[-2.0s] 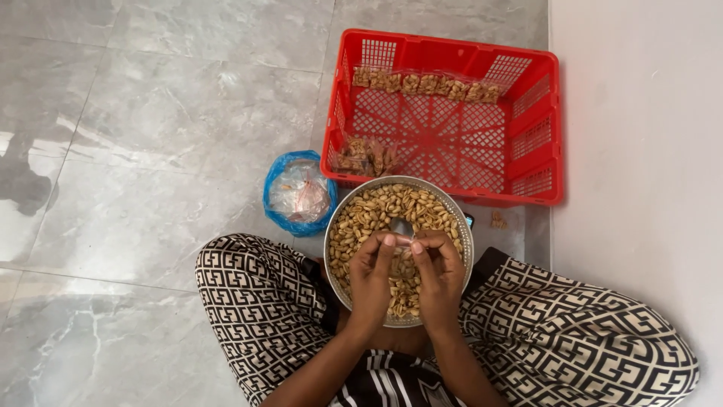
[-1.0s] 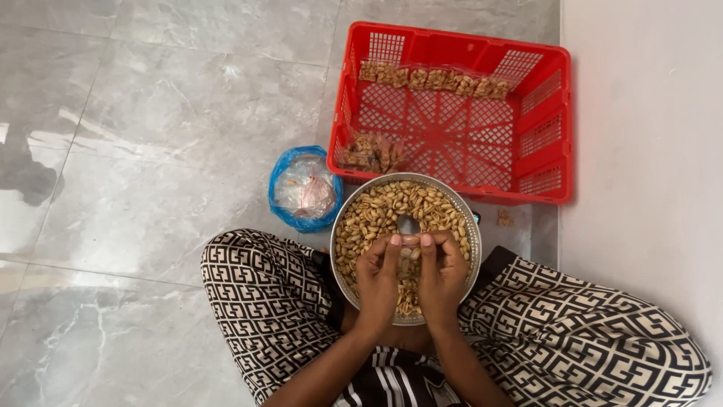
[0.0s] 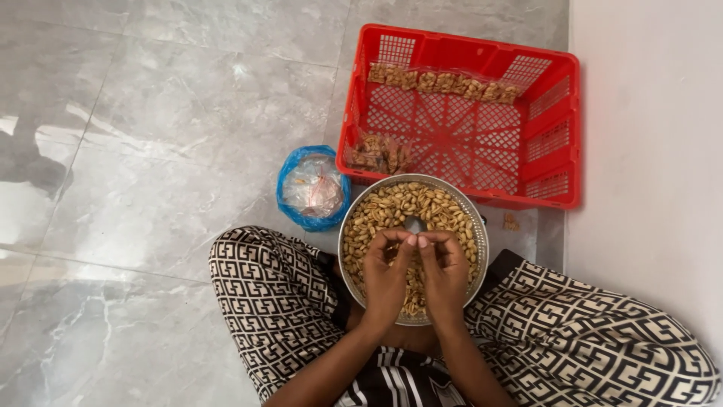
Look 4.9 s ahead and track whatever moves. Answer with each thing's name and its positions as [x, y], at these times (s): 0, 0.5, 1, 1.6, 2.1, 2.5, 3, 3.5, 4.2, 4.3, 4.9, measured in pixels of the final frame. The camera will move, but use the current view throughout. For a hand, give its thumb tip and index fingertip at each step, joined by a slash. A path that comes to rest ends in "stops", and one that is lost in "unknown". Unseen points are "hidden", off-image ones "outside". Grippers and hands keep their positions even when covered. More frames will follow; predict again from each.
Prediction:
small clear packet of peanuts: [416, 258] [401, 242] [406, 243] [409, 247] [410, 256] [412, 259] [417, 257] [412, 259] [405, 252] [406, 253] [396, 247]
left hand: [416, 236]/[415, 236] [385, 228]/[387, 231] [389, 226]/[389, 233] [391, 226]/[396, 259] [397, 230]/[399, 266] [399, 232]/[397, 269] [399, 238]/[402, 269] [395, 235]/[398, 266] [388, 232]/[388, 266] [388, 233]/[391, 266] [378, 221]/[386, 227]
right hand: [423, 238]/[418, 239] [422, 232]/[404, 236] [424, 238]/[413, 256] [431, 237]/[419, 266] [428, 252]/[427, 282] [432, 250]/[420, 282] [419, 257]/[421, 286] [434, 243]/[424, 286] [412, 256]/[416, 292] [411, 253]/[413, 290] [402, 256]/[394, 235]

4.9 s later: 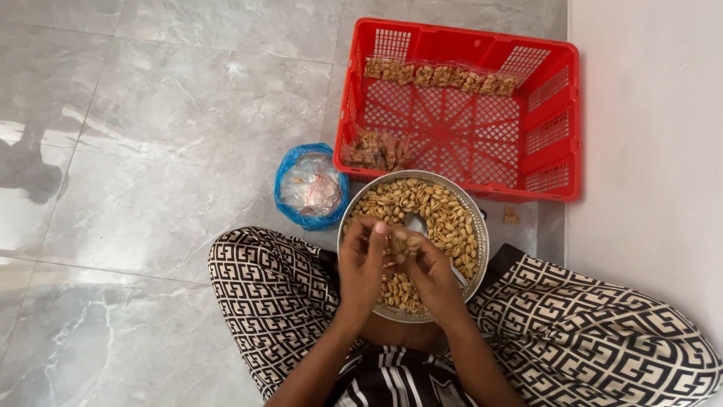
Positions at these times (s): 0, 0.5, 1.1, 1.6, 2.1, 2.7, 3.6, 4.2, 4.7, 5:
small clear packet of peanuts: [396, 245] [400, 249] [398, 246] [395, 244] [414, 257] [412, 258] [419, 249] [422, 252] [418, 253] [426, 251]
left hand: [378, 219]/[387, 226] [392, 226]/[392, 231] [383, 225]/[384, 229] [383, 226]/[386, 235] [411, 237]/[412, 244] [403, 234]/[412, 242] [409, 232]/[406, 215] [408, 227]/[419, 235] [409, 230]/[415, 239] [419, 242]/[417, 228]
right hand: [403, 254]/[394, 233] [398, 248]/[386, 265] [376, 258]/[381, 279] [395, 253]/[392, 240] [423, 238]/[414, 251] [417, 237]/[411, 248] [430, 233]/[423, 224] [441, 231]/[422, 243] [435, 227]/[421, 247] [448, 230]/[429, 232]

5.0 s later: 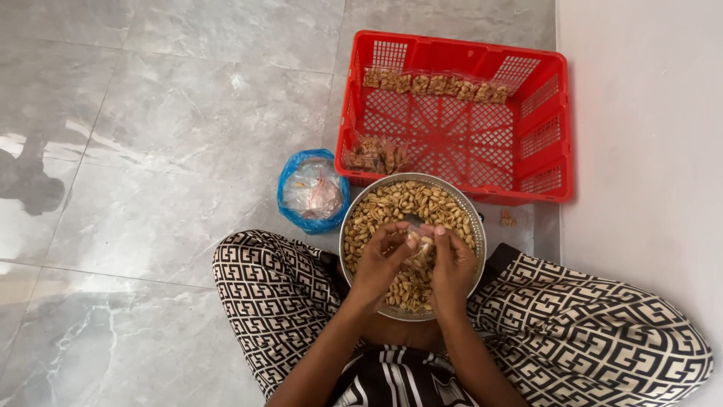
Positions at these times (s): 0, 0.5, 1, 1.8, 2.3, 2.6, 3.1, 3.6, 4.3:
small clear packet of peanuts: [421, 248] [407, 246] [407, 247] [446, 144] [492, 131] [502, 118] [507, 109] stops
left hand: [415, 238]/[413, 225] [416, 258]/[412, 245] [400, 249]/[408, 251] [270, 220]/[267, 208] [261, 225]/[259, 224] [256, 221]/[255, 224] [253, 222]/[254, 227] [252, 226]/[254, 229] [260, 218]/[256, 220]
right hand: [442, 227]/[424, 230] [424, 228]/[417, 232] [410, 227]/[403, 235] [462, 126]/[460, 127] [505, 120]/[502, 121] [514, 106]/[511, 110] [519, 91]/[518, 98] [523, 91]/[526, 95] [532, 92]/[533, 89]

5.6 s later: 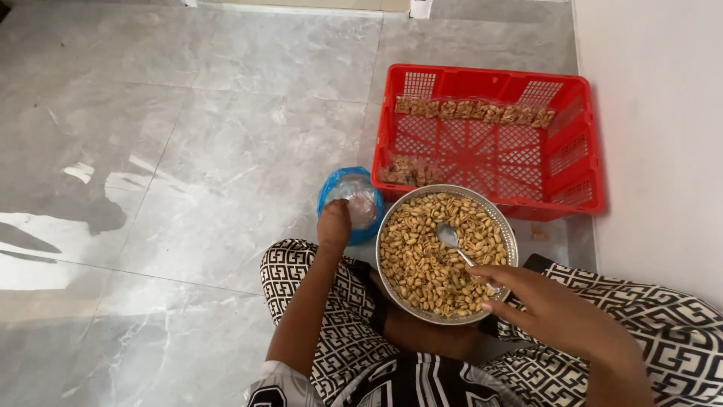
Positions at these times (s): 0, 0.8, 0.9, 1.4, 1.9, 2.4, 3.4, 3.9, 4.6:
small clear plastic bag: hidden [337, 191] [341, 188] [447, 239] [455, 246] [453, 259] [451, 248] [456, 252] [445, 248]
left hand: [344, 207]/[346, 203] [329, 192]/[319, 183] [334, 187]/[324, 180] [436, 233]/[436, 218] [445, 253]/[431, 204] [437, 266]/[438, 260] [458, 266]/[452, 231] [461, 271]/[457, 231] [423, 240]/[419, 230]
right hand: [491, 309]/[473, 273] [430, 291]/[417, 278] [428, 287]/[417, 272] [465, 253]/[461, 250] [466, 253]/[472, 228] [472, 254]/[470, 252] [465, 256]/[464, 243] [456, 267]/[454, 257] [466, 250]/[456, 253]

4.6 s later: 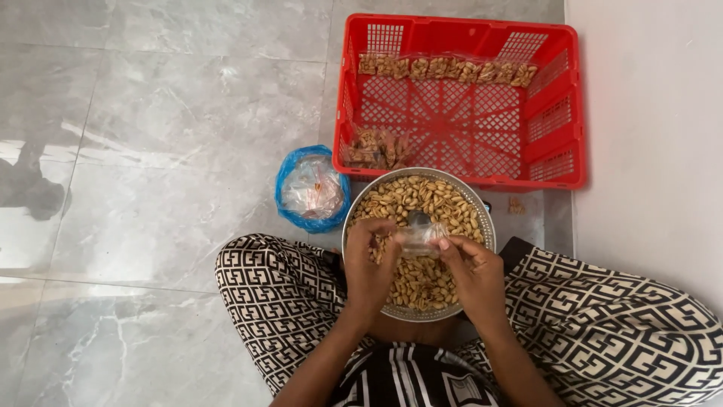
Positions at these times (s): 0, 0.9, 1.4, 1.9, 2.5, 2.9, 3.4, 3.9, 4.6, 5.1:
small clear plastic bag: [420, 240] [401, 238] [391, 238] [386, 241] [383, 241] [391, 241] [395, 242] stops
metal spoon: [420, 220] [420, 220] [439, 243] [433, 223] [434, 211] [443, 224] [455, 236] [435, 236] [436, 235] [452, 234]
left hand: [396, 232]/[391, 222] [433, 258]/[435, 231] [406, 249]/[389, 220] [398, 250]/[381, 226] [397, 252]/[380, 226] [402, 252]/[385, 227] stops
right hand: [443, 241]/[433, 244] [424, 253]/[413, 252] [453, 262]/[454, 249] [455, 230]/[450, 224] [466, 222]/[450, 213] [480, 224]/[458, 224] [502, 241]/[475, 237] [465, 261]/[456, 249] [469, 230]/[450, 235] [499, 235]/[473, 236]

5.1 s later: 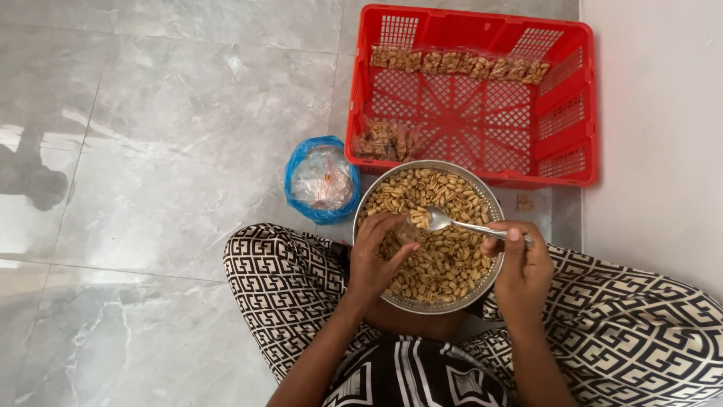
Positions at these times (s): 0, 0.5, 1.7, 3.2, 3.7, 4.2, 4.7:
small clear plastic bag: [410, 233] [408, 230] [402, 230] [399, 227] [435, 256] [449, 260] [450, 257]
metal spoon: [468, 226] [458, 225] [461, 228] [507, 191] [535, 228] [498, 233] [488, 234]
left hand: [418, 244]/[403, 216] [417, 242]/[401, 216] [412, 240]/[400, 214] [407, 237]/[401, 207] [427, 234]/[453, 237] [450, 237]/[468, 249] [445, 236]/[464, 242]
right hand: [517, 227]/[489, 228] [500, 240]/[477, 233] [499, 222]/[479, 227] [502, 237]/[511, 200] [530, 226]/[533, 217] [493, 233]/[488, 234] [482, 237]/[478, 242]

